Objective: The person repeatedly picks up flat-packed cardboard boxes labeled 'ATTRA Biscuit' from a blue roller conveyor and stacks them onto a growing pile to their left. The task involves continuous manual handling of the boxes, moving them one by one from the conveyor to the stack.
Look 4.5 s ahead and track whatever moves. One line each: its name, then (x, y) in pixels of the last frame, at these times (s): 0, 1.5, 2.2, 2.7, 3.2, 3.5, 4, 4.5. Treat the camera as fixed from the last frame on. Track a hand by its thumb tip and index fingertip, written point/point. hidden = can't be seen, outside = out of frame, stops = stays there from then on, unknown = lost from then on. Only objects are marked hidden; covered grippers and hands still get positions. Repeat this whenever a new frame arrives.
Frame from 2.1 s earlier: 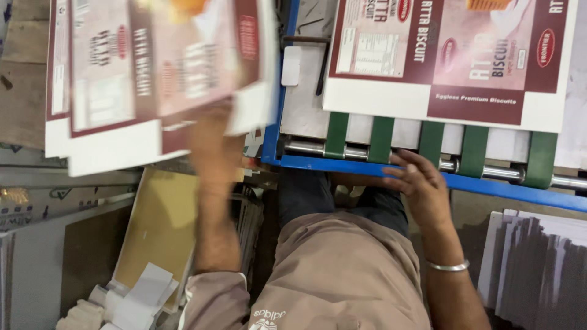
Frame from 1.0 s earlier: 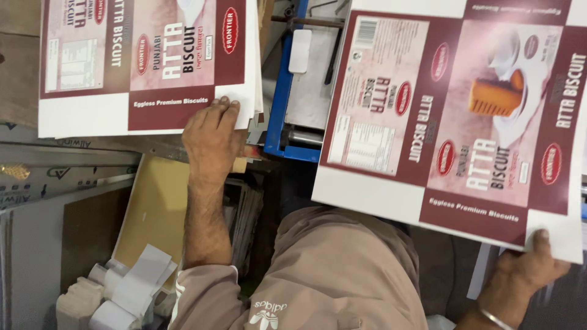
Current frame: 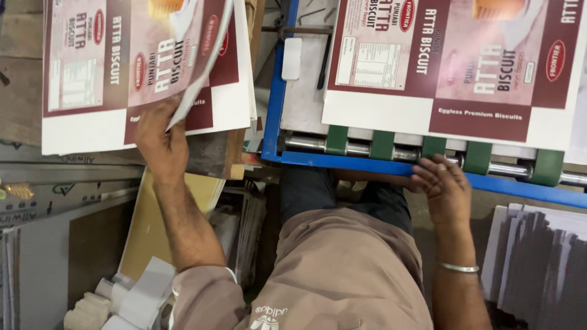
printed biscuit carton sheet: (138, 46) (452, 101) outside outside outside outside outside hidden
printed biscuit carton sheet: hidden (151, 39) (151, 39) (237, 50) (391, 82) (445, 99) (461, 93) (456, 41)
left hand: (188, 116)/(186, 99) (233, 121)/(234, 105) (227, 145)/(224, 120) (298, 147)/(301, 124) (254, 138)/(247, 110) (227, 141)/(225, 120) (238, 127)/(240, 111) (244, 138)/(241, 119)
right hand: (441, 164)/(434, 154) (541, 218)/(553, 199) (512, 151)/(507, 142) (366, 153)/(357, 135) (501, 146)/(508, 139) (518, 185)/(529, 181) (542, 189)/(565, 181) (505, 142)/(501, 136)

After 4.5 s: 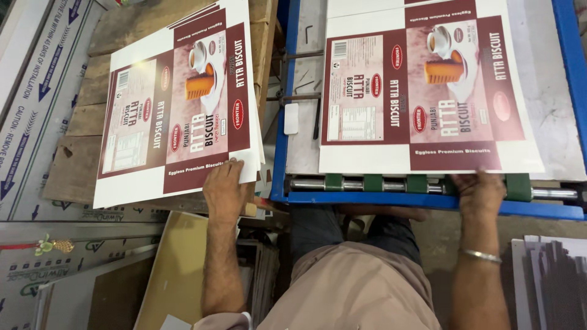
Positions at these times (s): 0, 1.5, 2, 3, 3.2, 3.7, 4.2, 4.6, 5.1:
printed biscuit carton sheet: (420, 84) (409, 29) hidden hidden hidden hidden hidden hidden hidden
printed biscuit carton sheet: (176, 103) (422, 138) (424, 108) (430, 56) (430, 56) (430, 56) hidden hidden hidden
printed biscuit carton sheet: hidden (169, 101) (169, 101) (273, 103) (328, 106) (430, 130) (426, 110) (425, 78) (411, 47)
printed biscuit carton sheet: hidden hidden hidden (172, 100) (172, 100) (172, 100) (172, 100) (172, 100) (203, 102)
left hand: (244, 179)/(241, 162) (243, 170)/(242, 154) (248, 173)/(245, 159) (345, 206)/(339, 175) (304, 191)/(293, 165) (245, 167)/(242, 152) (248, 170)/(244, 157) (248, 175)/(244, 156) (261, 173)/(257, 155)
right hand: (482, 166)/(478, 160) (529, 223)/(539, 209) (531, 181)/(544, 176) (364, 182)/(365, 166) (440, 168)/(449, 154) (524, 214)/(537, 205) (520, 187)/(531, 180) (501, 146)/(496, 142) (399, 172)/(392, 162)

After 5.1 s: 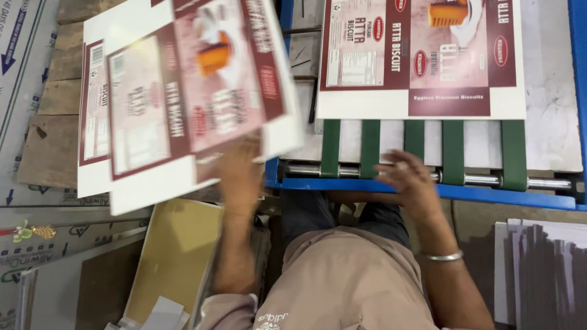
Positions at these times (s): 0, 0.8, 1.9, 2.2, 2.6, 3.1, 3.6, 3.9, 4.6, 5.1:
printed biscuit carton sheet: (197, 87) (431, 102) (381, 56) (381, 56) (381, 56) hidden hidden hidden hidden hidden
printed biscuit carton sheet: (94, 110) (94, 110) (94, 110) (185, 84) (320, 90) (413, 129) (410, 138) (395, 91) (346, 40) (346, 40)
printed biscuit carton sheet: hidden hidden hidden hidden hidden hidden (158, 88) (158, 88) (158, 88) (130, 109)
left hand: (259, 162)/(255, 144) (238, 155)/(238, 135) (224, 159)/(222, 136) (266, 154)/(264, 136) (345, 242)/(348, 216) (359, 269)/(365, 257) (287, 238)/(279, 226) (248, 181)/(217, 150) (222, 154)/(216, 137) (220, 175)/(217, 158)
right hand: (401, 165)/(394, 154) (519, 187)/(533, 180) (474, 165)/(468, 157) (400, 173)/(391, 161) (455, 161)/(460, 147) (529, 215)/(540, 201) (519, 227)/(529, 220) (527, 178)/(542, 167) (490, 157)/(485, 147) (393, 162)/(389, 154)

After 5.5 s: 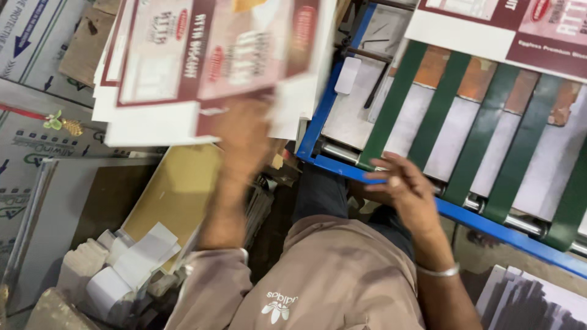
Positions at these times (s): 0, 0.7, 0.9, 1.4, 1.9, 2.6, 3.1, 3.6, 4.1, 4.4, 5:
printed biscuit carton sheet: (220, 46) (486, 122) (500, 97) (508, 49) (508, 49) hidden hidden hidden hidden hidden hidden
printed biscuit carton sheet: hidden (210, 47) (210, 47) (202, 53) (318, 65) (483, 131) (497, 91) (530, 61) (530, 61) (530, 61) hidden
printed biscuit carton sheet: hidden hidden hidden hidden (213, 46) (213, 46) (213, 46) (203, 39) (325, 68) (438, 86) (473, 135)
left hand: (271, 118)/(272, 109) (260, 138)/(264, 124) (265, 149)/(265, 128) (240, 156)/(245, 129) (370, 189)/(374, 150) (270, 138)/(271, 121) (261, 148)/(266, 124) (227, 142)/(235, 116) (360, 200)/(360, 160) (285, 153)/(278, 122) (262, 146)/(262, 122)
right hand: (394, 179)/(386, 156) (556, 232)/(566, 235) (568, 203)/(584, 202) (486, 165)/(479, 160) (423, 160)/(428, 139) (556, 254)/(575, 240) (575, 202)/(581, 204) (470, 180)/(462, 172) (405, 176)/(410, 162) (530, 194)/(551, 185) (550, 254)/(568, 242)

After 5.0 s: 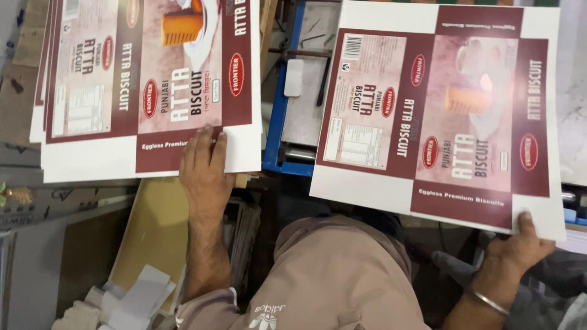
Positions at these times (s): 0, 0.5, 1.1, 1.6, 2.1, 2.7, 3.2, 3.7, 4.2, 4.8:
printed biscuit carton sheet: (438, 110) (448, 56) (449, 35) (449, 35) hidden hidden hidden hidden hidden hidden
printed biscuit carton sheet: (151, 55) (151, 55) (202, 67) (388, 60) (444, 113) (459, 55) (488, 30) (488, 30) hidden hidden
printed biscuit carton sheet: hidden hidden (148, 53) (148, 53) (148, 53) (148, 53) (136, 54) (295, 61) (448, 93) (445, 81)
left hand: (228, 159)/(222, 134) (230, 156)/(225, 136) (282, 162)/(285, 134) (266, 160)/(246, 129) (228, 149)/(228, 131) (233, 157)/(227, 135) (181, 152)/(182, 124) (327, 190)/(319, 153) (230, 144)/(229, 126) (224, 152)/(224, 129)
right hand: (525, 214)/(539, 199) (506, 153)/(501, 148) (374, 176)/(364, 157) (498, 157)/(512, 144) (529, 217)/(545, 206) (526, 151)/(528, 148) (427, 160)/(420, 150) (407, 157)/(409, 143) (533, 201)/(547, 189) (534, 177)/(542, 168)

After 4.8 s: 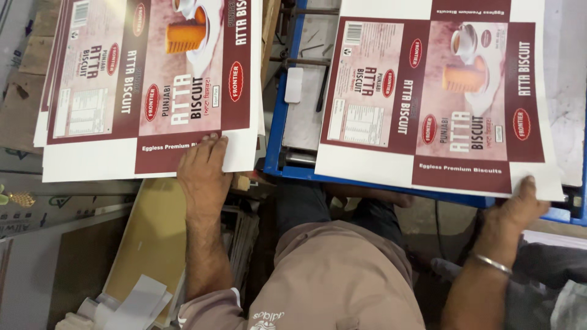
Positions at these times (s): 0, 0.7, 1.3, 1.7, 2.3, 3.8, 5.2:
printed biscuit carton sheet: (436, 87) (449, 27) (449, 27) hidden hidden hidden hidden
printed biscuit carton sheet: (151, 62) (143, 73) (347, 85) (441, 108) (446, 66) hidden hidden
printed biscuit carton sheet: hidden hidden (160, 42) (160, 42) (160, 42) (424, 80) (442, 31)
left hand: (224, 160)/(223, 138) (188, 156)/(187, 132) (287, 163)/(275, 128) (221, 124)/(224, 105) (220, 127)/(223, 107) (240, 105)/(227, 83) (220, 162)/(217, 134)
right hand: (527, 177)/(534, 168) (406, 164)/(399, 155) (471, 156)/(479, 144) (526, 210)/(542, 198) (529, 152)/(539, 146) (535, 181)/(547, 166) (473, 121)/(463, 115)

